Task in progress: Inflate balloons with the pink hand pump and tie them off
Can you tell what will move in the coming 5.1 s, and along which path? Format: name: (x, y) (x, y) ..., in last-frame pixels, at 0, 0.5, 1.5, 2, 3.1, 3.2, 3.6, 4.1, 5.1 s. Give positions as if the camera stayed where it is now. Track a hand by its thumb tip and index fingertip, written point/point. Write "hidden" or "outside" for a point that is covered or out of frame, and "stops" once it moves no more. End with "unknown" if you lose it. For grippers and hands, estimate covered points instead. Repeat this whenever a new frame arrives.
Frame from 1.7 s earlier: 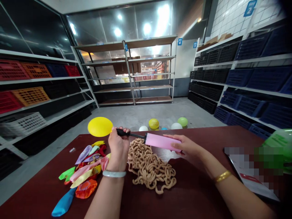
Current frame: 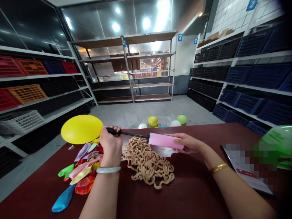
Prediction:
bright yellow balloon: (82, 129) (108, 124) (94, 123) (106, 122) (102, 120) (90, 125) (90, 124) (95, 120) (103, 118)
pink hand pump: (162, 141) (156, 140) (159, 141) (158, 141) (156, 142) (159, 143) (163, 143) (158, 142) (155, 142)
left hand: (110, 125)/(108, 127) (131, 126)/(130, 128) (120, 125)/(119, 127) (130, 126)/(129, 129) (124, 125)/(125, 129) (117, 125)/(118, 128) (117, 124)/(117, 128) (122, 125)/(122, 128) (130, 125)/(130, 129)
right hand: (172, 142)/(165, 136) (165, 143)/(159, 134) (170, 142)/(163, 137) (169, 141)/(162, 137) (167, 144)/(161, 141) (171, 144)/(164, 141) (173, 143)/(167, 139) (169, 144)/(162, 139) (163, 147)/(157, 139)

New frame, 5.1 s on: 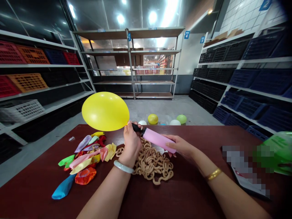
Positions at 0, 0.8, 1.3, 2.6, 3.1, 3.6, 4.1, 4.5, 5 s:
bright yellow balloon: (105, 111) (89, 113) (109, 113) (114, 106) (124, 103) (129, 104) (126, 104) (122, 104) (122, 103)
pink hand pump: (156, 139) (163, 139) (162, 141) (170, 150) (178, 157) (176, 162) stops
left hand: (132, 120)/(132, 124) (120, 118)/(120, 120) (137, 122)/(137, 125) (135, 120)/(134, 124) (140, 121)/(141, 125) (142, 121)/(143, 126) (140, 121)/(141, 126) (138, 121)/(138, 125) (138, 121)/(137, 125)
right hand: (164, 144)/(158, 136) (173, 143)/(165, 135) (167, 148)/(159, 140) (170, 154)/(167, 150) (173, 158)/(178, 157) (168, 148)/(174, 147) (146, 143)/(144, 144) (145, 143)/(146, 144) (146, 138)/(146, 141)

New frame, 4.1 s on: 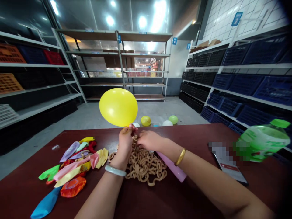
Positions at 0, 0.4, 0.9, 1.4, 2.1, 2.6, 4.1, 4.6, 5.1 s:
bright yellow balloon: (118, 107) (114, 107) (114, 106) (126, 109) (133, 110) (141, 110) (143, 107) (133, 110) (137, 108)
short tan string piece: hidden hidden hidden (144, 131) (146, 134) (142, 131) (137, 134) (134, 128) (133, 128)
left hand: (133, 124)/(134, 129) (131, 123)/(131, 128) (131, 123)/(130, 128) (139, 126)/(137, 129) (142, 127)/(141, 130) (148, 130)/(144, 133) (148, 132)/(145, 135) (142, 129)/(139, 131) (141, 130)/(138, 131)
right hand: (139, 145)/(138, 147) (139, 145)/(139, 147) (140, 140)/(140, 143) (148, 129)/(148, 130) (147, 130)/(145, 133) (145, 131)/(149, 131) (126, 125)/(127, 123) (147, 135)/(152, 140) (136, 128)/(137, 131)

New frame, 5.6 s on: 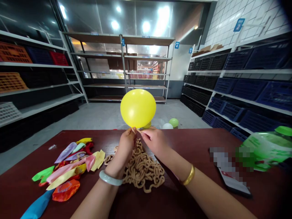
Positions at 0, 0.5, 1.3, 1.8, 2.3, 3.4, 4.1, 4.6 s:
bright yellow balloon: (138, 108) (141, 114) (142, 111) (139, 110) (144, 110) (138, 108) (142, 109) (143, 108)
short tan string piece: (134, 130) (139, 133) (142, 138) (144, 134) (143, 133) stops
left hand: (139, 127)/(135, 134) (143, 132)/(142, 135) (144, 138)/(145, 139) (144, 136)/(144, 141) (145, 136)/(145, 140) (143, 133)/(143, 140) (143, 135)/(143, 142) (142, 132)/(145, 135)
right hand: (142, 134)/(141, 139) (141, 139)/(141, 142) (143, 136)/(142, 136) (148, 134)/(147, 135) (148, 134)/(146, 136) (146, 130)/(144, 132) (148, 134)/(148, 136) (146, 133)/(144, 134)

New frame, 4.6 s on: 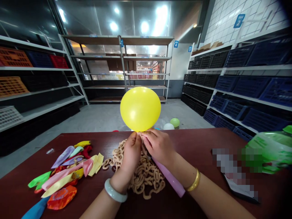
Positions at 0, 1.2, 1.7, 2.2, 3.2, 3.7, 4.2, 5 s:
bright yellow balloon: (141, 109) (138, 116) (134, 116) (132, 119) (137, 116) (139, 110) (127, 109) (118, 112)
short tan string piece: (141, 134) (146, 142) (138, 140) (137, 142) (141, 141) (136, 141) stops
left hand: (141, 134)/(143, 138) (149, 136)/(149, 138) (142, 132)/(143, 132) (142, 133)/(142, 134) (143, 135)/(142, 140) (135, 129)/(140, 139) (147, 135)/(144, 145) (133, 130)/(134, 141)
right hand: (144, 135)/(142, 137) (150, 128)/(149, 129) (142, 137)/(140, 139) (141, 144)/(143, 149) (147, 135)/(139, 132) (144, 134)/(138, 133) (149, 132)/(147, 132) (141, 144)/(140, 150)

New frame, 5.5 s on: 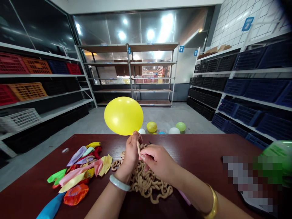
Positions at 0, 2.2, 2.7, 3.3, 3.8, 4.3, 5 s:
pink hand pump: (184, 196) (184, 196) (184, 196) (184, 196) (184, 196) (184, 196) (167, 158)
pale yellow deflated balloon: (107, 163) (106, 166) (129, 154) (157, 140) (164, 142) (157, 142) (127, 133)
left hand: (137, 131)/(139, 141) (123, 130)/(132, 132) (119, 130)/(127, 130) (155, 138)/(154, 138) (158, 139)/(165, 141) (164, 148)/(165, 144) (128, 131)/(130, 130)
right hand: (144, 155)/(141, 163) (126, 132)/(129, 133) unknown

